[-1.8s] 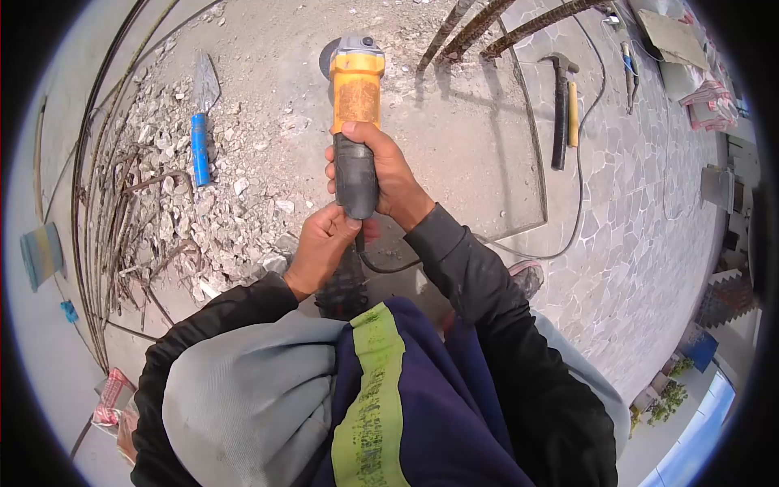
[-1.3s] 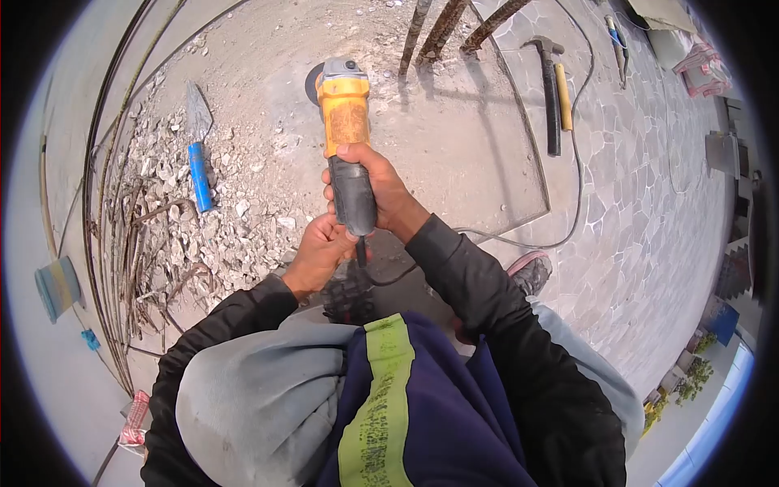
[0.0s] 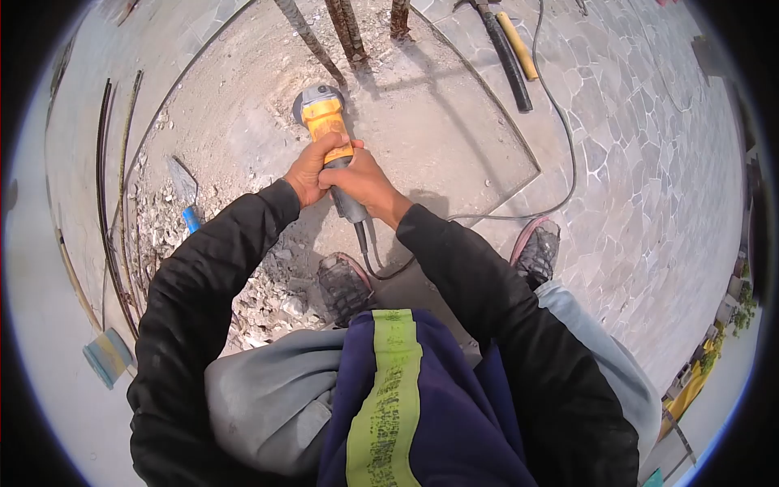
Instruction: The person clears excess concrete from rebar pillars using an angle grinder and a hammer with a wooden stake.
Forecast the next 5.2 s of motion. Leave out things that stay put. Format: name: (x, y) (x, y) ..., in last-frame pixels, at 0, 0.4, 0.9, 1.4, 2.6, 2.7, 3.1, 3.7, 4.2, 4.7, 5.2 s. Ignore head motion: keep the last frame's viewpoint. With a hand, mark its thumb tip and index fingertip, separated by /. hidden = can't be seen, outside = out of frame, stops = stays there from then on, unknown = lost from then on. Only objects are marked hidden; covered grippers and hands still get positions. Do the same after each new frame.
left hand: (345, 135)/(357, 138) (344, 129)/(349, 131) (342, 123)/(348, 129) (341, 122)/(342, 127) stops
right hand: (324, 181)/(330, 161) (320, 169)/(329, 152) (316, 163)/(322, 154) (312, 164)/(320, 152) (307, 163)/(315, 151) (309, 166)/(319, 154) (312, 167)/(321, 156) (308, 164)/(316, 154) (310, 167)/(323, 152) (306, 167)/(312, 159) (310, 167)/(319, 157)

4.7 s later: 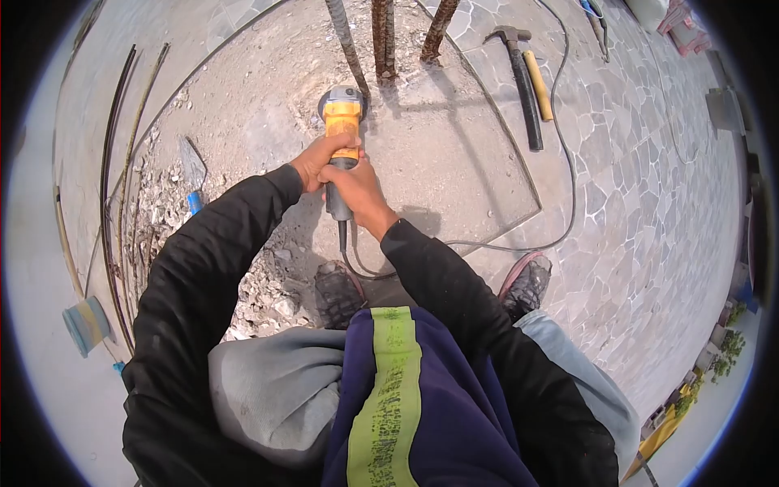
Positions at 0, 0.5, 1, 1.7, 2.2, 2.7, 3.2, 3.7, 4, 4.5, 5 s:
yellow corded angle grinder: (342, 140) (346, 142) (359, 144) (363, 144) (354, 139) stops
left hand: (357, 142)/(359, 146) (361, 141)/(363, 145) (373, 139)/(376, 146) (378, 140)/(379, 145) (369, 134)/(369, 140) stops
right hand: (323, 173)/(329, 166) (327, 173)/(336, 165) (346, 180)/(351, 171) (353, 183)/(357, 170) (341, 173)/(343, 167) stops

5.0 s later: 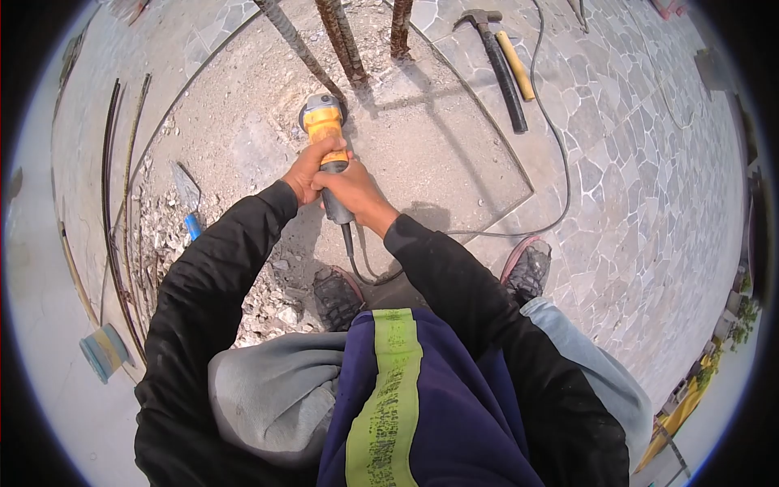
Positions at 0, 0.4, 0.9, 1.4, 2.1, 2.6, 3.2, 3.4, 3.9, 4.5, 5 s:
yellow corded angle grinder: (329, 146) (330, 146) (327, 145) (330, 149) (329, 147) (331, 148) (325, 139) (356, 142) (378, 138) (379, 135) (381, 128)
left hand: (342, 141)/(344, 143) (342, 141)/(345, 144) (340, 139)/(344, 141) (344, 143)/(347, 145) (343, 140)/(345, 143) (345, 141)/(348, 144) (325, 111)/(341, 112) (362, 125)/(364, 126) (383, 123)/(387, 125) (389, 123)/(391, 125) (387, 113)/(388, 116)
right hand: (316, 179)/(323, 172) (317, 180)/(322, 173) (313, 179)/(319, 173) (317, 182)/(322, 176) (313, 183)/(320, 176) (316, 184)/(321, 178) (344, 182)/(343, 168) (378, 176)/(372, 159) (400, 167)/(394, 160) (401, 164)/(392, 151) (402, 152)/(397, 151)

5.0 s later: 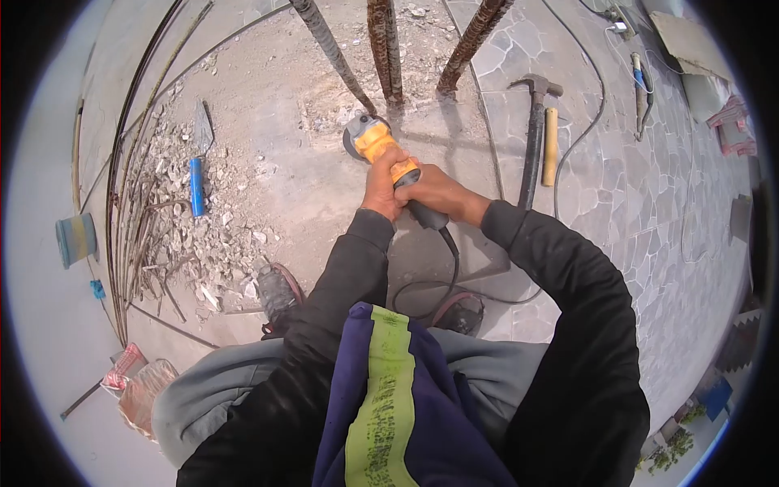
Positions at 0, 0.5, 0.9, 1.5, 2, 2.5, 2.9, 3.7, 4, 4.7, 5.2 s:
left hand: (404, 150)/(405, 151) (402, 157)/(406, 158) (410, 158)/(414, 159) (401, 156)/(404, 157) (409, 157)/(413, 158) (415, 153)/(419, 155) (420, 151)/(422, 154) (414, 152)/(417, 154) stops

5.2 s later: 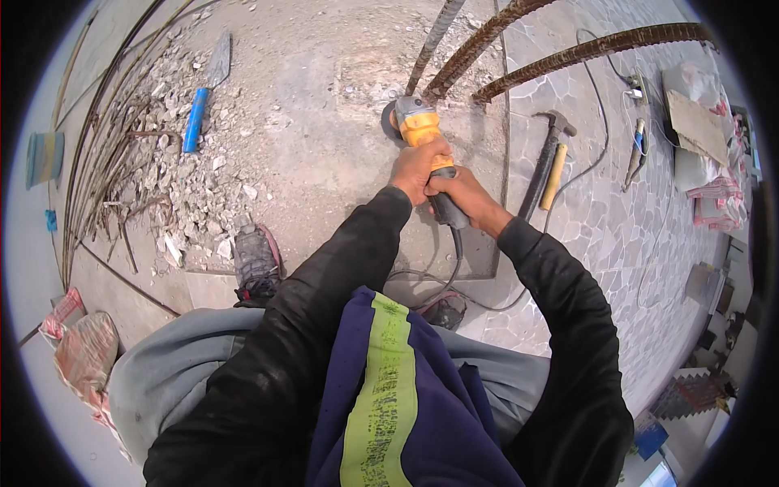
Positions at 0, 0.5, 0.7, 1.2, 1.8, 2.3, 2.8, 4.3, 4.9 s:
yellow corded angle grinder: (430, 151) (434, 152) (435, 153) (426, 150) (435, 151) (436, 151) (433, 151) (408, 152) (404, 147)
left hand: (446, 145)/(445, 149) (450, 145)/(449, 149) (451, 146)/(449, 149) (443, 144)/(442, 147) (452, 145)/(450, 149) (452, 146)/(451, 149) (450, 146)/(449, 149) (423, 148)/(422, 150) (417, 143)/(417, 145)
right hand: (428, 188)/(426, 184) (432, 188)/(431, 183) (432, 188)/(431, 185) (426, 187)/(423, 184) (435, 186)/(432, 184) (436, 186)/(433, 185) (432, 187)/(430, 185) (402, 191)/(400, 182) (392, 182)/(392, 166)

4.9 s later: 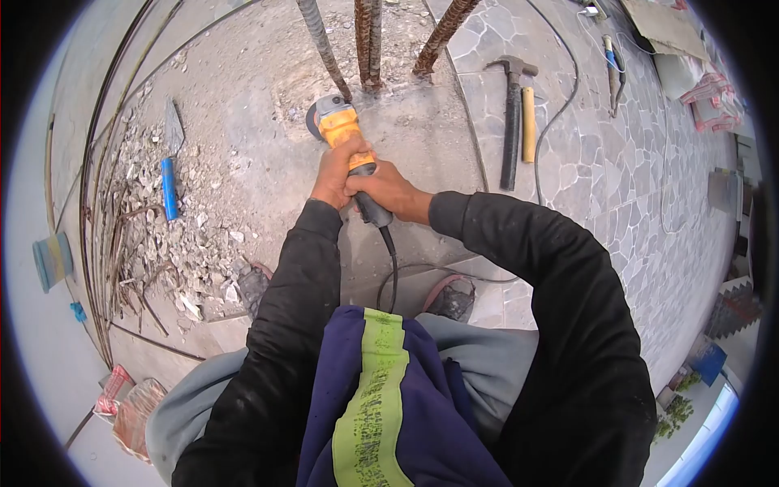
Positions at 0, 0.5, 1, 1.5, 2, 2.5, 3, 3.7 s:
yellow corded angle grinder: (352, 150) (359, 148) (360, 145) (423, 188) (542, 150) (544, 150) (510, 199) (591, 167)
left hand: (363, 142)/(366, 143) (371, 140)/(372, 141) (374, 139)/(374, 141) (447, 192)/(443, 184) (522, 258)/(518, 196) (519, 227)/(496, 172) (525, 220)/(515, 190) (447, 184)/(439, 145)
right hand: (348, 189)/(349, 172) (357, 186)/(356, 180) (362, 184)/(361, 180) (429, 239)/(418, 224) (531, 165)/(514, 160) (521, 180)/(531, 161) (489, 254)/(492, 221) (571, 182)/(590, 191)

